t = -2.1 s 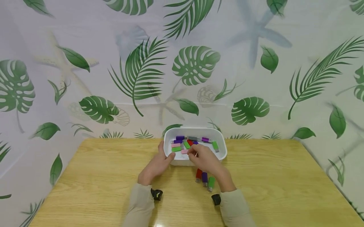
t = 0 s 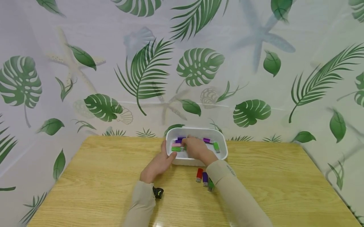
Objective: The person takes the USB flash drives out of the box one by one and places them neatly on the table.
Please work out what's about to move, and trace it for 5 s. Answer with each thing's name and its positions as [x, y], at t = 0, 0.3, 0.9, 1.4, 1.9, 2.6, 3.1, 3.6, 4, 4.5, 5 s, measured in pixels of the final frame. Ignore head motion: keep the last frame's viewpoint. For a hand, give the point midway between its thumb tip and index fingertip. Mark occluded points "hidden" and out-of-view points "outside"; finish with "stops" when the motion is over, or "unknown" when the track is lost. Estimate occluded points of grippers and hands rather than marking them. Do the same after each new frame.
pink USB flash drive: hidden hidden [198, 139] hidden hidden [196, 168] [191, 171] [188, 175] [187, 175] [193, 176] [195, 177]
right hand: [190, 144] [188, 138] [196, 136] [209, 145] [210, 153] [196, 166] [194, 167] [193, 171] [193, 173] [197, 173] [198, 173]

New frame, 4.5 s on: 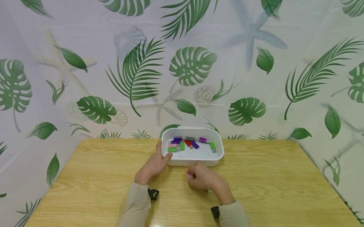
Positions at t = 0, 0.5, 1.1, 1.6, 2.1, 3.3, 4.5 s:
right hand: [194, 173] [195, 174] [193, 177] [194, 174] [193, 168] [195, 144] [197, 144]

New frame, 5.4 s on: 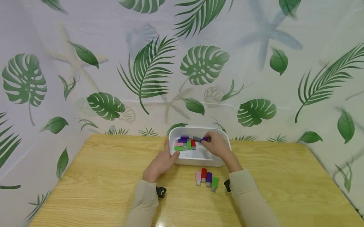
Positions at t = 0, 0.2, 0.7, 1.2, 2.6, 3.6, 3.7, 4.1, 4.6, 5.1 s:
dark violet USB flash drive: [205, 139] [207, 138] [214, 139] hidden [215, 149] [215, 191] [216, 193] [217, 194] [216, 201] [213, 207]
right hand: [207, 140] [208, 139] [214, 139] [216, 135] [215, 147] [214, 183] [214, 184] [215, 185] [215, 191] [212, 196]

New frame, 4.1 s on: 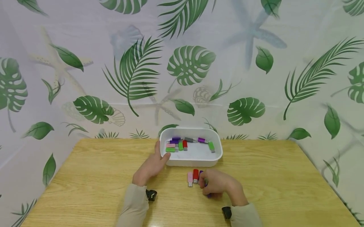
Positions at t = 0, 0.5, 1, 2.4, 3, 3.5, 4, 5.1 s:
dark violet USB flash drive: [209, 194] [208, 201] [206, 208] [207, 200] stops
right hand: [206, 185] [206, 192] [204, 196] [201, 184] [202, 148] [196, 142] [198, 142] [198, 146]

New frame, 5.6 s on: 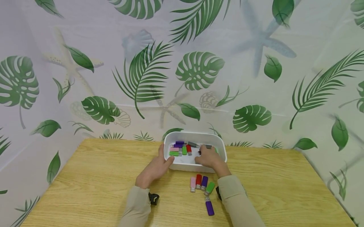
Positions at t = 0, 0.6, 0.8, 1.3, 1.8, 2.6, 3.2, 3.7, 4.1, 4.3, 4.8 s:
bright purple USB flash drive: [200, 153] hidden hidden hidden [200, 155] [217, 147] [218, 151] [219, 151] [214, 152] [210, 153] hidden
right hand: [203, 152] [203, 156] [205, 154] [206, 153] [202, 145] [217, 144] [216, 147] [215, 147] [211, 148] [209, 149] [206, 155]

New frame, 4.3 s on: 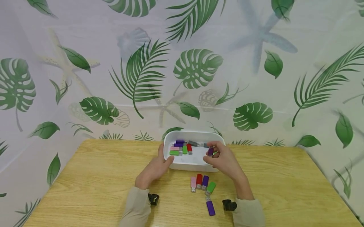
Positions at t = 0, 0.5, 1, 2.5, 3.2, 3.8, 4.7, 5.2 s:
bright purple USB flash drive: [210, 152] hidden hidden hidden hidden [206, 151] [207, 155] [204, 158]
right hand: [209, 149] [206, 154] [209, 150] [214, 151] [209, 150] [203, 153] [203, 148] [201, 155]

